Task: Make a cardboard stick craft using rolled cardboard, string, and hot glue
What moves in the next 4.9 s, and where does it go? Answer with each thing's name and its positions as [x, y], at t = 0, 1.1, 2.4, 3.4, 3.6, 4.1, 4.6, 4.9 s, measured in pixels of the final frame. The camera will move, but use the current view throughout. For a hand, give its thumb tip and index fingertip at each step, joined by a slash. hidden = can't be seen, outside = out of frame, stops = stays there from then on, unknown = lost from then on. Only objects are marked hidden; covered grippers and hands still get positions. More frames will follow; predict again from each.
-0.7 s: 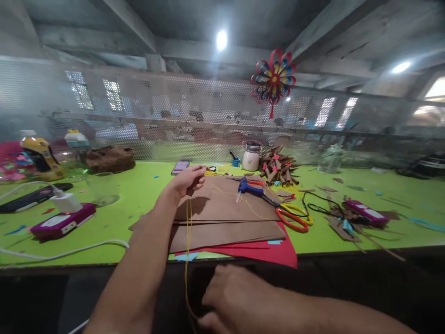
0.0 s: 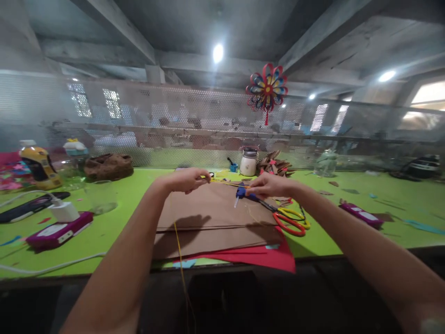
bundle of rolled cardboard sticks: [203, 178] [214, 201] hidden hidden hidden [198, 204] stops
yellow string: [178, 241] [184, 241] [191, 236] [190, 256] stops
red paper sheet: [261, 257] [261, 257] [261, 257] [250, 221] [252, 220] [250, 216] stops
small brown cardboard sheet: hidden hidden hidden [256, 246] [256, 246] [243, 250] stops
left hand: [205, 187]/[211, 186] [221, 206]/[222, 206] unknown
right hand: [249, 194]/[249, 201] [231, 200]/[226, 197] [266, 203]/[271, 208] [265, 205]/[265, 209] [276, 208]/[270, 203] [256, 244]/[250, 240] stops

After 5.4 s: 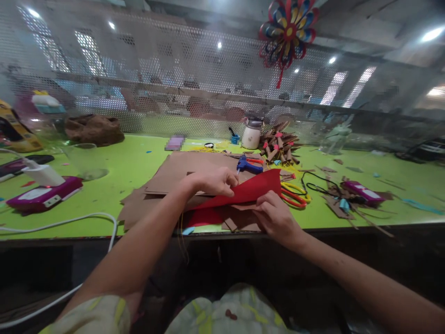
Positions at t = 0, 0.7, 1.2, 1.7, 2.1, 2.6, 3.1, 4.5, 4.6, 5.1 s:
red paper sheet: [250, 189] [253, 189] [253, 191] [254, 191] [255, 196] [258, 209] [253, 199] stops
small brown cardboard sheet: [247, 208] [243, 219] [249, 218] [243, 218] [245, 219] [253, 222] [253, 219] [262, 210] [261, 209] [268, 218]
left hand: [235, 198]/[230, 199] [234, 196]/[229, 197] [234, 198]/[233, 201] [234, 196]/[230, 199] [235, 202]/[237, 203] [234, 218]/[252, 208] [232, 205]/[245, 202] stops
right hand: [259, 211]/[258, 216] [253, 213]/[249, 212] [272, 235]/[260, 230] [250, 233]/[245, 213] [256, 235]/[249, 219] [275, 233]/[268, 232] [281, 233]/[271, 226] [297, 215]/[293, 214] [295, 211]/[291, 209] [316, 237]/[305, 236]

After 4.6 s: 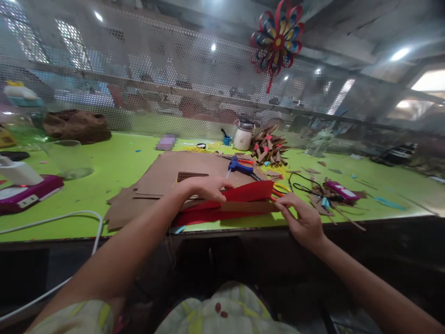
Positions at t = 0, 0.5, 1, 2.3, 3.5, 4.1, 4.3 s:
bundle of rolled cardboard sticks: [193, 175] [193, 175] [193, 175] [199, 159] [213, 167] [213, 166] [216, 163]
yellow string: [169, 245] [169, 245] [169, 245] [171, 209] [176, 211] [177, 206] [180, 206]
red paper sheet: [245, 193] [244, 196] [247, 225] stops
small brown cardboard sheet: [250, 207] [257, 215] [275, 148] [226, 194] [206, 195] [212, 198] [222, 179]
left hand: [224, 202]/[238, 197] [223, 203]/[236, 199] [234, 204]/[240, 200] [200, 167]/[198, 168] [215, 175]/[217, 174] [214, 175]/[217, 173] [214, 172]/[219, 169]
right hand: [282, 209]/[278, 207] [299, 231]/[289, 231] [305, 139]/[303, 135] [235, 214]/[226, 210] [209, 201]/[206, 203] [221, 204]/[218, 203] [236, 182]/[226, 174]

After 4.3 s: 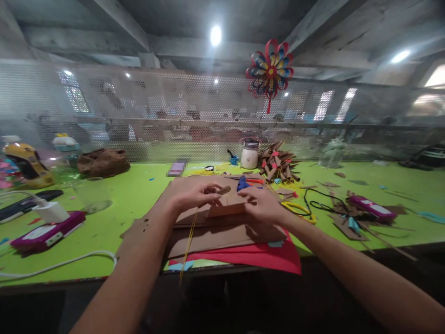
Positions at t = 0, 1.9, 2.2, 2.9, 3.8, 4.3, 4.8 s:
bundle of rolled cardboard sticks: [221, 191] [213, 195] [214, 200] [218, 210] [216, 215] stops
yellow string: [191, 236] [188, 241] [188, 243] [189, 247] [183, 252] [182, 254] [182, 256]
small brown cardboard sheet: [231, 203] [230, 215] [230, 213] [235, 213] [239, 219] stops
right hand: [246, 206]/[235, 198] [245, 219]/[239, 220] [245, 214]/[242, 216] [250, 222]/[243, 222] [243, 206]/[240, 207] [252, 196]/[250, 197] [241, 207]/[245, 210]

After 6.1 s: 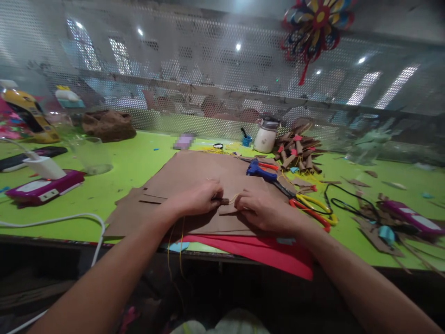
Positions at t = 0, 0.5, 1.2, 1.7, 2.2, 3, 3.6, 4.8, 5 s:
small brown cardboard sheet: [233, 210] [236, 207] [244, 211] stops
blue hot glue gun: [260, 171] [260, 171] [253, 168] [262, 155] [274, 155] [248, 187] stops
right hand: [244, 213]/[242, 218] [245, 207]/[243, 209] [259, 174]/[258, 171] [270, 163]/[265, 153] [280, 164]/[274, 159] [260, 196]/[257, 203] [259, 193]/[260, 204] [256, 194]/[259, 203] [254, 193]/[257, 204]

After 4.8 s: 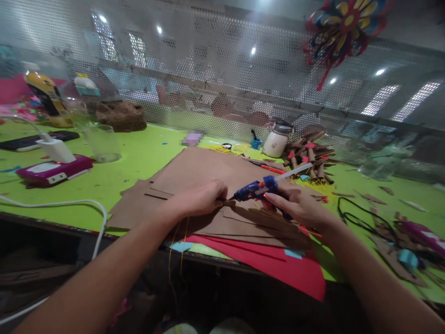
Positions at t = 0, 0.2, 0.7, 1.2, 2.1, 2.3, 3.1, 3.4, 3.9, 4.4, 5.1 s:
blue hot glue gun: [260, 189] [259, 188] [262, 187] [263, 189] [262, 188] [264, 189] [265, 187] [268, 184] [266, 186] [267, 184] [262, 189]
right hand: [267, 198]/[268, 209] [265, 197]/[266, 209] [270, 195]/[272, 209] [271, 198]/[274, 209] [271, 198]/[274, 207] [272, 198]/[276, 207] [274, 197]/[276, 206] [280, 191]/[280, 204] [275, 192]/[275, 204] [276, 191]/[275, 203] [271, 200]/[267, 200]

